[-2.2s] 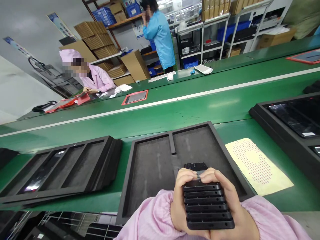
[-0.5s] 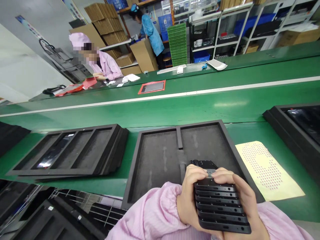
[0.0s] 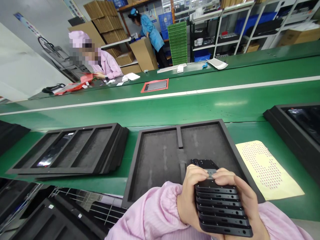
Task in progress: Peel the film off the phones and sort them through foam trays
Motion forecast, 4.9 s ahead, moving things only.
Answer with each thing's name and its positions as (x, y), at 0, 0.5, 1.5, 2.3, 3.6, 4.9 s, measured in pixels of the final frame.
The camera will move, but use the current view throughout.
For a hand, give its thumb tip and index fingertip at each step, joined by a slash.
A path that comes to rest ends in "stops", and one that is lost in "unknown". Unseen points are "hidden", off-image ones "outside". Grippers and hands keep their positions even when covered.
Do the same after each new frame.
stack of black phones: (220, 201) (219, 202) (205, 168) (204, 174) (197, 163) (198, 163)
left hand: (211, 205)/(207, 180) (212, 206)/(208, 183) (216, 183)/(212, 188) (197, 143)/(196, 139) (188, 152)/(192, 138) (192, 155)/(193, 141)
right hand: outside/(233, 178) outside/(227, 179) (223, 195)/(219, 198) (200, 146)/(198, 144) (201, 147)/(195, 139) (202, 153)/(196, 142)

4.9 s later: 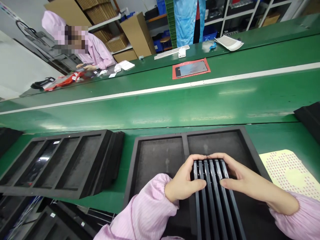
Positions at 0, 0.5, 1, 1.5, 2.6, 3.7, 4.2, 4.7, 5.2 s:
stack of black phones: (216, 199) (217, 199) (218, 199) (217, 199) (226, 208) outside (232, 230) (221, 199) (207, 210)
left hand: (205, 184)/(205, 159) (210, 176)/(205, 160) (207, 202)/(205, 154) (210, 193)/(203, 152) outside outside/(212, 176) outside/(219, 181) outside/(202, 171) (183, 181)/(190, 167)
right hand: (221, 182)/(209, 159) (215, 172)/(209, 159) (225, 191)/(210, 154) (220, 187)/(212, 153) (200, 189)/(210, 152) (230, 203)/(219, 163) (213, 179)/(206, 172) unknown

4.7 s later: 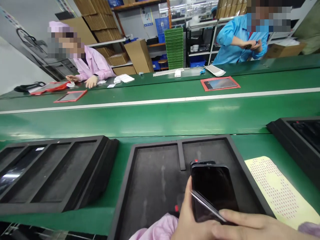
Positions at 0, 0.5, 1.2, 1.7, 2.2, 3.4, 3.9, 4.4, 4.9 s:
stack of black phones: (214, 197) (202, 205) (204, 207) (197, 212) (198, 210) (206, 211) (204, 211) (209, 213) (213, 220)
black phone with red tab: hidden hidden hidden (204, 196) (206, 161) (207, 150) stops
left hand: (223, 229)/(197, 175) (181, 179)/(186, 170) (183, 178)/(192, 179) (181, 182)/(199, 181) (169, 194)/(183, 196) (210, 211)/(204, 191) (189, 185)/(192, 179) (191, 179)/(200, 184) (193, 184)/(197, 189)

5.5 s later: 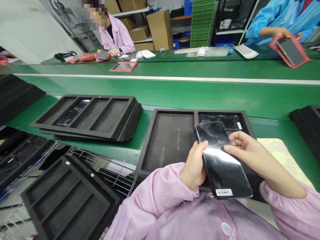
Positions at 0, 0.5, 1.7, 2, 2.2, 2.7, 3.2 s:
stack of black phones: (221, 161) (202, 164) (229, 175) (222, 170) (224, 170) (226, 167) (216, 167)
black phone with red tab: (223, 160) (254, 131) (251, 134) stops
left hand: (209, 140)/(209, 141) (192, 144)/(193, 146) (228, 195)/(227, 162) (223, 163)/(216, 150) (213, 143)/(213, 139) (213, 142)/(211, 136) (197, 142)/(200, 148)
right hand: (220, 146)/(229, 144) (261, 118)/(254, 123) (248, 185)/(239, 191) (248, 201)/(227, 203) (236, 165)/(223, 168) (217, 134)/(225, 143) (208, 138)/(212, 147)

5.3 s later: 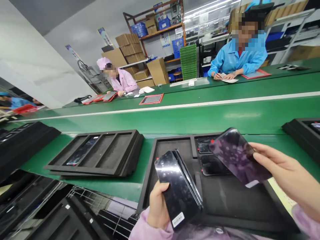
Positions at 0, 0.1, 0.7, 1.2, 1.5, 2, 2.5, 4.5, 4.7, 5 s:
stack of black phones: (178, 189) (176, 193) (222, 201) (209, 192) (214, 197) (209, 194) (203, 202) (166, 184) (165, 186) (173, 185)
black phone with red tab: hidden (243, 188) (222, 191) (199, 195) stops
left hand: (173, 182)/(172, 178) (172, 188)/(170, 177) (225, 223)/(218, 182) (209, 197)/(206, 173) (197, 169)/(200, 161) (190, 165)/(198, 166) (189, 169)/(191, 172) (158, 192)/(159, 165) (161, 184)/(164, 166) (164, 172)/(167, 160)

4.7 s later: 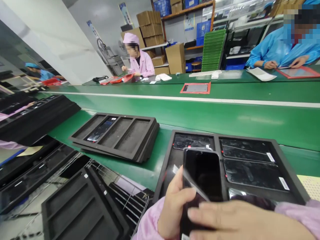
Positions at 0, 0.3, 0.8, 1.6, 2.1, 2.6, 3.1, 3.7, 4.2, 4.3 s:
stack of black phones: (202, 190) (211, 190) (219, 188) (197, 191) hidden hidden hidden hidden hidden hidden
black phone with red tab: hidden hidden hidden (197, 190) (192, 174) (185, 159) stops
black phone with red tab: hidden hidden hidden hidden (151, 182) (197, 196) (204, 193) (206, 191) (198, 188) (195, 185)
left hand: (198, 187)/(197, 165) (199, 173)/(200, 159) (202, 166)/(204, 160) (186, 170)/(184, 157) (152, 178)/(140, 161) (198, 207)/(194, 166) (198, 206)/(188, 173) (200, 202)/(217, 214) (191, 184)/(185, 192) (185, 178)/(181, 186)

